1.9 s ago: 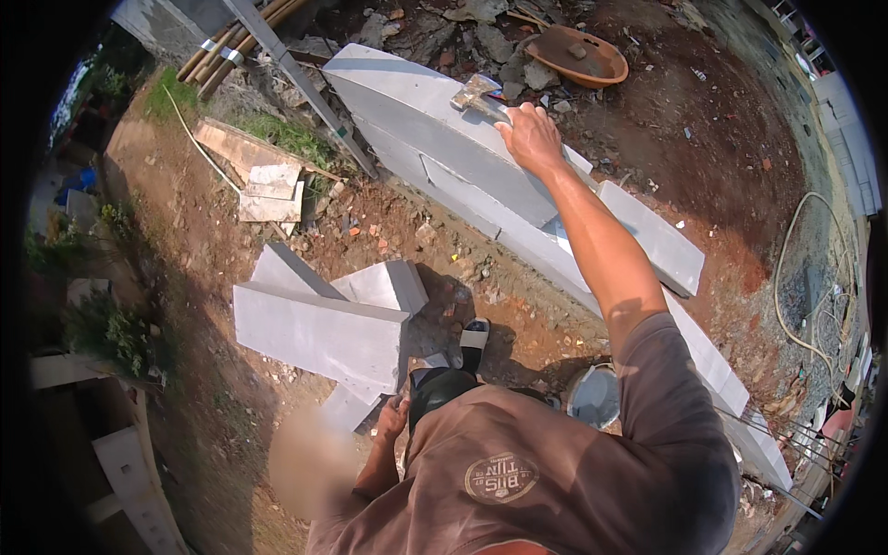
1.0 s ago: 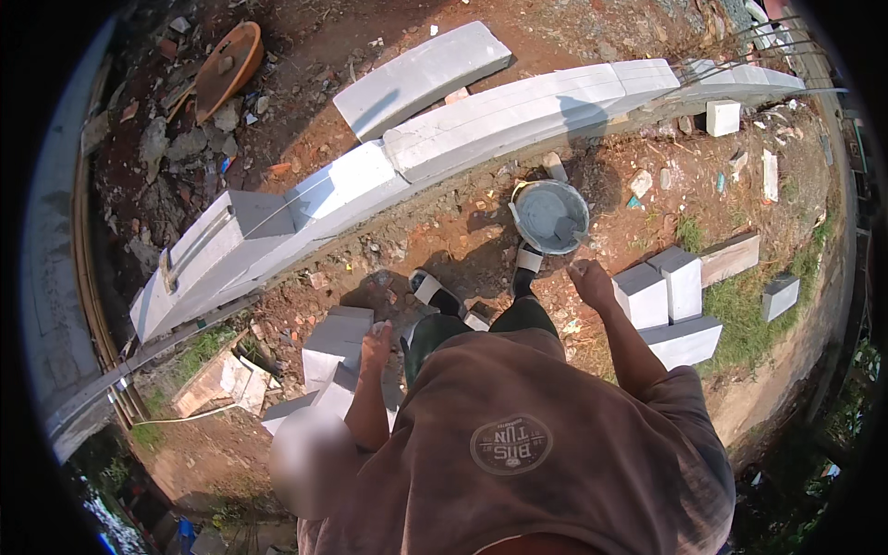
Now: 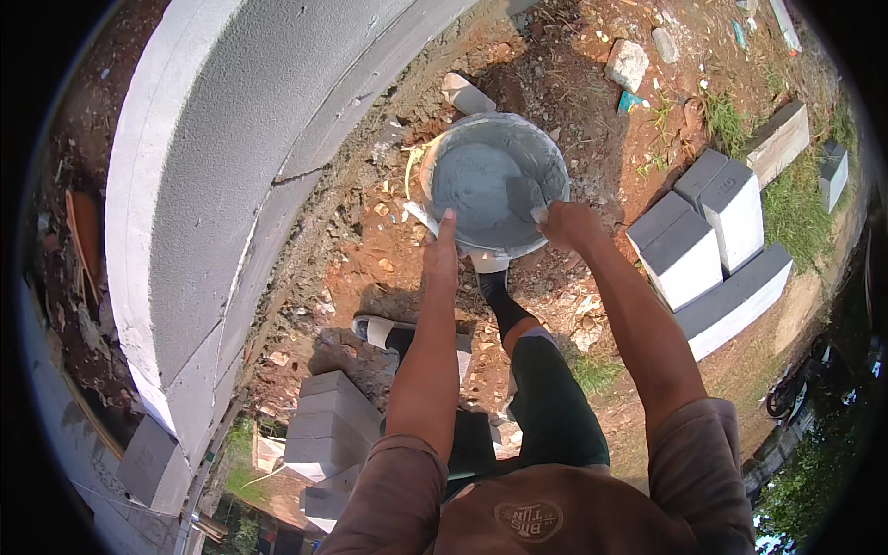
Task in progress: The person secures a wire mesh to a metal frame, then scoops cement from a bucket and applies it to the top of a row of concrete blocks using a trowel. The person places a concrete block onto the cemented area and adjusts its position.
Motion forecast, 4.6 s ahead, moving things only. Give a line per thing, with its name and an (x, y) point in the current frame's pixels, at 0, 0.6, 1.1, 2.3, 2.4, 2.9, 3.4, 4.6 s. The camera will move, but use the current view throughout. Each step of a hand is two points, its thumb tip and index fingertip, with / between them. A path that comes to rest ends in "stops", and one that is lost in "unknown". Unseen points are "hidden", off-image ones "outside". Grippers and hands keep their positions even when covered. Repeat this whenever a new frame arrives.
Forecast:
cement bucket: (493, 185) (325, 485) (259, 551) (240, 508) (242, 509) (237, 534) (226, 520) (271, 515)
masonry trowel: (531, 203) (393, 396) (291, 466) (154, 359) (151, 354) (243, 440) (169, 398) (182, 399)
left hand: (446, 213)/(444, 221) (336, 492)/(354, 482) (265, 538)/(283, 542) (262, 515)/(269, 507) (265, 515)/(273, 510) (252, 531)/(268, 530) (252, 522)/(267, 523) (302, 533)/(315, 531)
right hand: (549, 226)/(559, 219) (478, 430)/(480, 376) (308, 484)/(328, 452) (162, 372)/(141, 332) (163, 369)/(139, 327) (239, 448)/(224, 415) (168, 416)/(173, 374) (214, 435)/(211, 395)

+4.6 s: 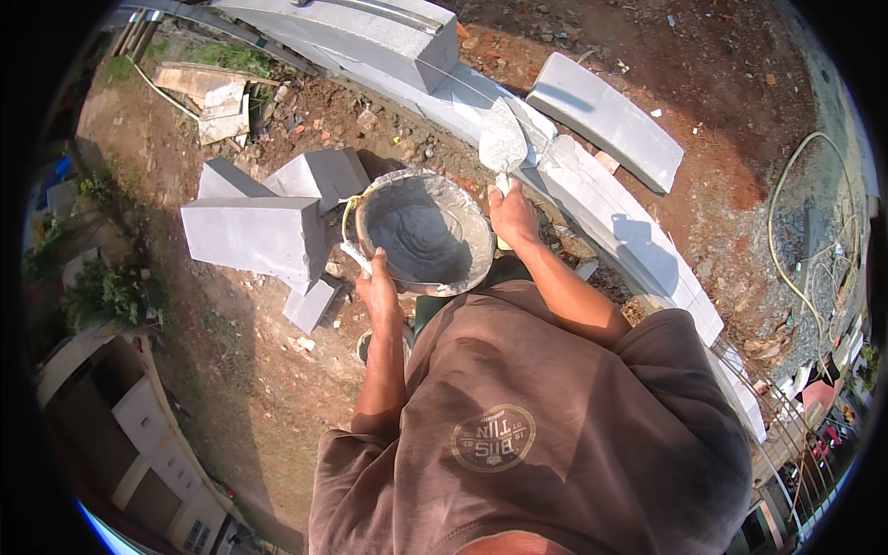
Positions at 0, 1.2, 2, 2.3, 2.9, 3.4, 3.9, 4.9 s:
cement bucket: (423, 233) (437, 226) (436, 222) (445, 221) (474, 227) (481, 227) (474, 233) (506, 239)
masonry trowel: (502, 150) (508, 136) (557, 184) (533, 188) (495, 227) (601, 190) (610, 209) (638, 229)
left hand: (379, 251)/(384, 262) (390, 240)/(396, 253) (391, 237)/(398, 250) (396, 233)/(401, 248) (435, 223)/(436, 239) (437, 222)/(435, 240) (431, 229)/(429, 246) (459, 229)/(457, 246)
right hand: (492, 189)/(509, 185) (497, 156)/(501, 162) (554, 211)/(566, 210) (539, 238)/(550, 229) (521, 254)/(522, 245) (617, 242)/(629, 219) (608, 254)/(621, 244) (649, 272)/(657, 255)

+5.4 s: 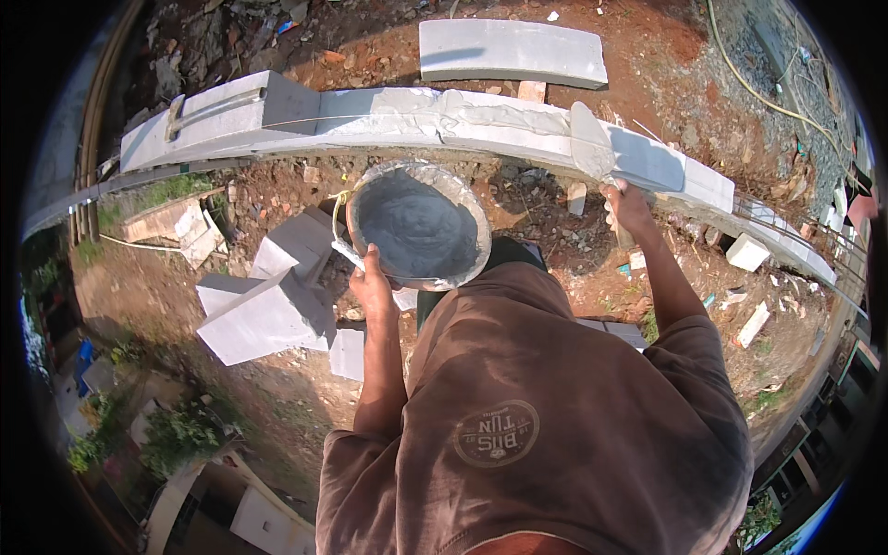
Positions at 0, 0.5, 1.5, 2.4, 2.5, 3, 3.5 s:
cement bucket: (418, 225) (401, 233) (398, 231) (429, 233) (440, 233) (535, 231) (533, 227)
masonry trowel: (595, 154) (449, 143) (504, 154) (614, 176) (624, 185) (528, 216) (632, 157)
left hand: (370, 247)/(380, 260) (355, 258)/(364, 271) (354, 247)/(360, 251) (381, 248)/(386, 256) (393, 250)/(399, 261) (493, 233)/(496, 255) (491, 231)/(493, 249)
right hand: (604, 187)/(606, 178) (456, 180)/(474, 176) (506, 202)/(522, 194) (616, 210)/(617, 206) (623, 224)/(627, 218) (560, 234)/(558, 221) (656, 196)/(656, 174)

